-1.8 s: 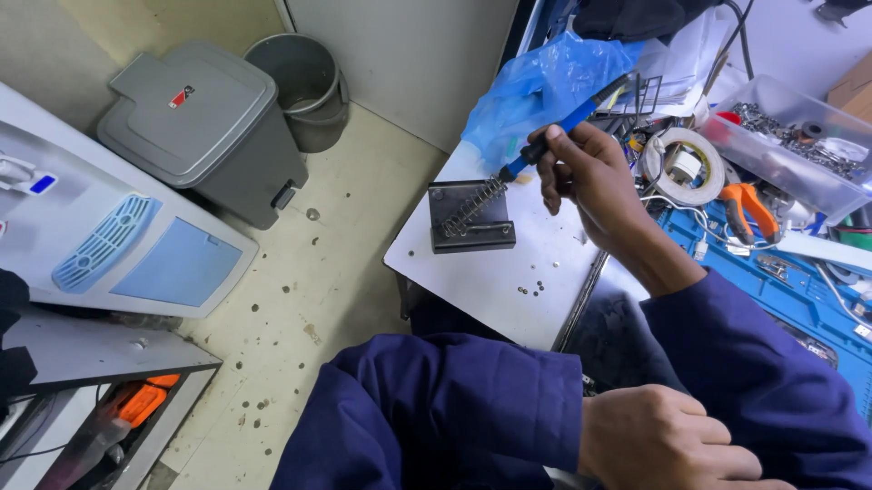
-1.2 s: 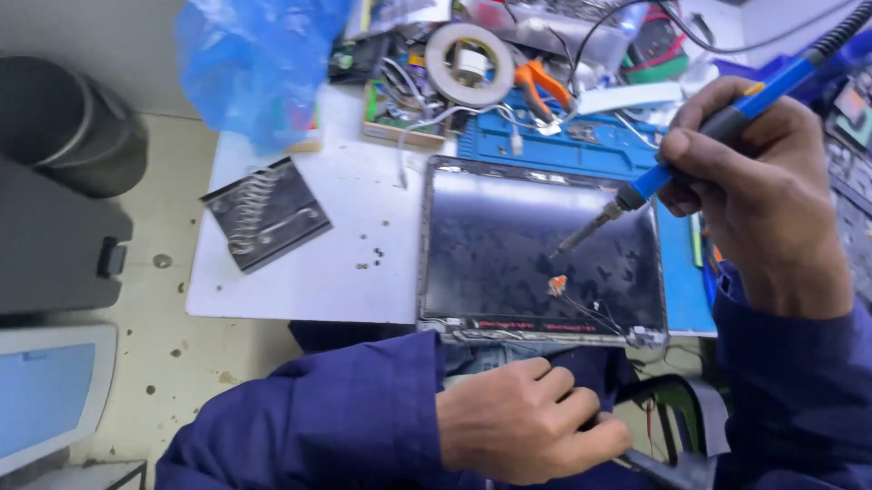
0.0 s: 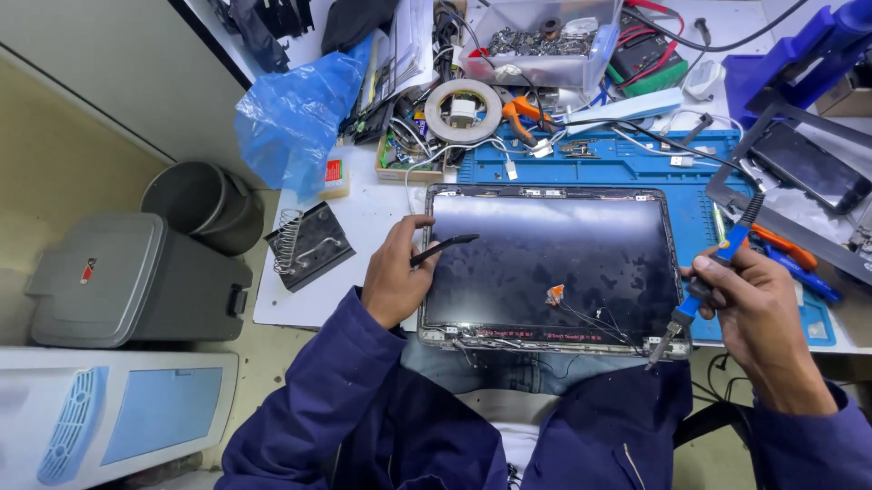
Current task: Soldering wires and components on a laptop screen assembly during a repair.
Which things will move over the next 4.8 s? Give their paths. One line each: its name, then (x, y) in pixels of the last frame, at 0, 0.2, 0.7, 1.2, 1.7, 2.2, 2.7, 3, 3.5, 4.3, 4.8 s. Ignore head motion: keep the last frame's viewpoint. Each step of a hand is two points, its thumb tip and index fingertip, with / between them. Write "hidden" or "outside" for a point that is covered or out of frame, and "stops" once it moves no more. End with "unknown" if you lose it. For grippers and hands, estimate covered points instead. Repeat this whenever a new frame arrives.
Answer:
blue soldering iron: (700, 289) (701, 272) (679, 218) (724, 256) (706, 257) (715, 259) stops
laptop screen assembly: (549, 269) (534, 256) (500, 205) (499, 195) stops
L-shaped black plastic strip: (439, 248) (417, 224) (374, 176) (521, 231) (593, 326) (611, 320) (610, 320) (607, 318) (606, 308) (545, 228) (541, 227)
left hand: (435, 253)/(434, 224) (421, 230)/(420, 209) (394, 169)/(425, 180) (573, 228)/(585, 261) (594, 291)/(551, 289) (597, 274)/(587, 279) (563, 274)/(584, 284) (579, 272)/(578, 283) (551, 270)/(581, 267) (496, 215)/(522, 206) (482, 223)/(515, 211)
right hand: (699, 263)/(697, 266) (693, 250)/(695, 257) (683, 193)/(674, 204) (737, 233)/(722, 246) (716, 233)/(702, 250) (725, 235)/(711, 252) (724, 239)/(708, 253) (722, 241)/(708, 256) (721, 242)/(705, 254) stops

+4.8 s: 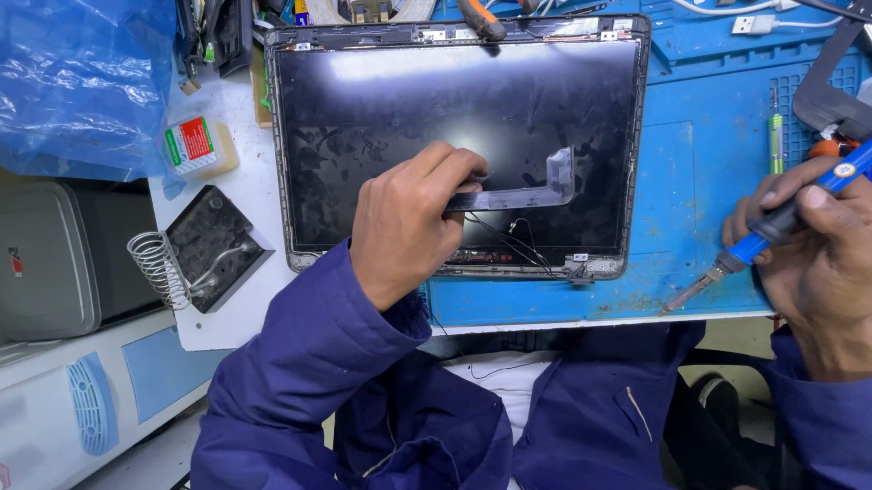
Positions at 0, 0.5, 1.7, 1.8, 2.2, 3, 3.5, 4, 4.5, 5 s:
blue soldering iron: (779, 222) (780, 225) (796, 224) (797, 226) (784, 228) (799, 222) (797, 231) (792, 227) (789, 226) (783, 236)
L-shaped black plastic strip: (518, 199) (514, 213) (362, 259) (395, 271) (486, 272) (497, 304) (504, 296) (518, 288) (540, 321) (568, 412)
left hand: (431, 200)/(476, 181) (432, 205)/(481, 177) (426, 250)/(520, 257) (460, 264)/(536, 285) (583, 280)/(585, 266) (554, 277)/(573, 271) (573, 278)/(586, 271) (576, 295)/(586, 284) (575, 332)/(581, 332) (536, 375)/(587, 389)
right hand: (794, 190)/(772, 205) (792, 193)/(769, 204) (831, 189)/(780, 202) (848, 200)/(784, 207) (782, 216)/(785, 206) (792, 222)/(787, 214) (764, 240)/(778, 225) (763, 235)/(775, 222) (761, 229)/(773, 216) (760, 234)/(772, 224)

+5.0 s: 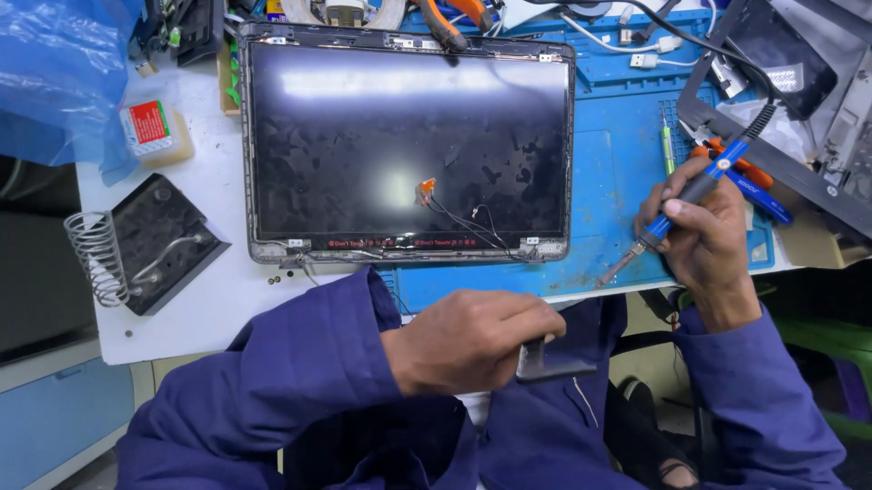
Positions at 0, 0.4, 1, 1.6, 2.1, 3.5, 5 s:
blue soldering iron: (681, 204) (680, 224) (682, 222) (699, 210) (693, 205) (682, 249) (693, 251)
L-shaped black plastic strip: (537, 362) (560, 444) (539, 457) (511, 409) (495, 355) (447, 254) (391, 204)
left hand: (505, 335)/(552, 337) (540, 387)/(549, 403) (522, 388)/(528, 401) (513, 352)/(520, 362) (518, 292)/(512, 280) (486, 268)/(475, 277) (431, 202)/(435, 214)
right hand: (666, 204)/(673, 196) (663, 219)/(673, 211) (669, 213)/(672, 207) (683, 205)/(682, 201) (670, 195)/(685, 192) (656, 256)/(672, 242) (665, 259)/(672, 247)

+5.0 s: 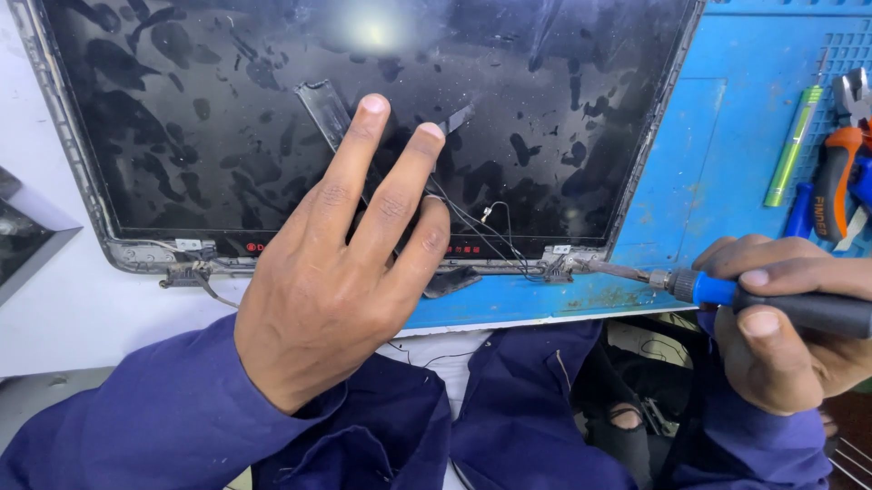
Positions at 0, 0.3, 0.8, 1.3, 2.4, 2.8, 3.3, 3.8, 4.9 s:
blue soldering iron: (797, 306) (799, 294) (827, 292) (681, 360) (629, 340) (624, 349) (619, 346) (629, 360) (808, 224)
L-shaped black plastic strip: (357, 170) (369, 166) (375, 139) (386, 167) stops
left hand: (425, 192)/(430, 214) (421, 179)/(423, 198) (465, 239)/(468, 235) (586, 417)/(594, 360) (562, 390)/(562, 354) (564, 390)/(572, 354) (562, 389)/(563, 359) (568, 401)/(564, 374) (487, 266)/(501, 251)
right hand: (751, 307)/(763, 286) (759, 299)/(760, 277) (792, 288)/(797, 269) (644, 377)/(628, 342) (585, 347)/(585, 316) (582, 365)/(585, 324) (577, 356)/(583, 321) (574, 364)/(591, 337) (774, 222)/(775, 212)

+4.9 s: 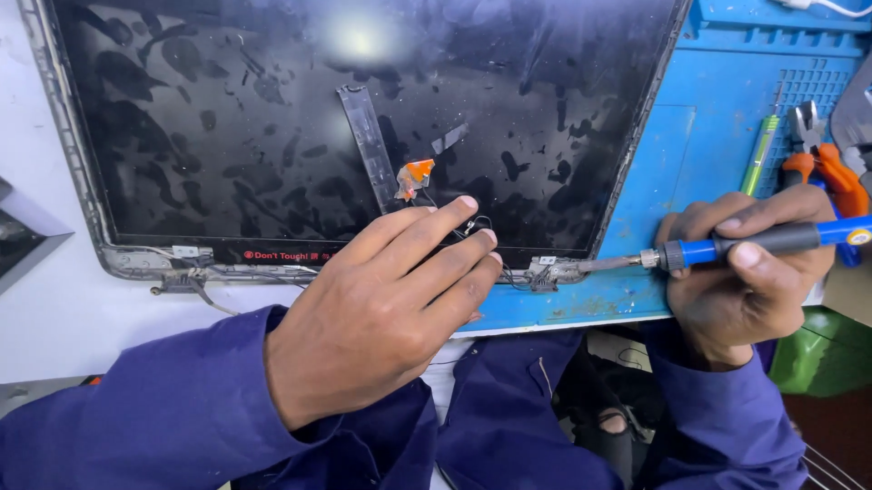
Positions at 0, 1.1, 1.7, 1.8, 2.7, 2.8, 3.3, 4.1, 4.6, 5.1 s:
blue soldering iron: (763, 242) (756, 241) (760, 239) (760, 239) (770, 250) (769, 247) (767, 246) (765, 249) (763, 255) (761, 267)
right hand: (734, 240)/(734, 231) (726, 239)/(726, 228) (729, 239)/(731, 228) (728, 234)/(731, 226) (736, 230)/(748, 230) (734, 229)/(747, 228) (733, 227)/(743, 225) (726, 227)/(743, 230) (724, 234)/(740, 234) (717, 262)/(738, 253)

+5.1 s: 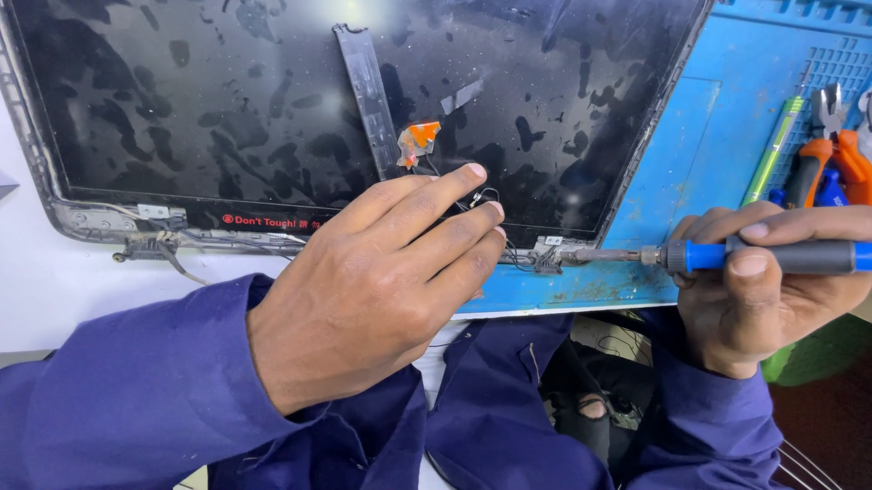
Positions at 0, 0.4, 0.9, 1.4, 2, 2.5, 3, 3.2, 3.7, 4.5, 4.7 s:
blue soldering iron: (786, 257) (784, 260) (783, 254) (787, 275) (786, 275) (787, 273) (780, 211) (773, 218) stops
left hand: (473, 247)/(491, 239) (473, 249)/(492, 237) (475, 248)/(490, 239) (469, 248)/(490, 239) (474, 248)/(489, 239) (475, 250)/(490, 237) (489, 244)/(499, 236) stops
right hand: (741, 251)/(761, 243) (736, 253)/(761, 247) (732, 250)/(762, 237) (736, 248)/(766, 255) (739, 250)/(763, 257) (741, 255)/(761, 255) (754, 214)/(763, 193) (752, 221)/(752, 200) stops

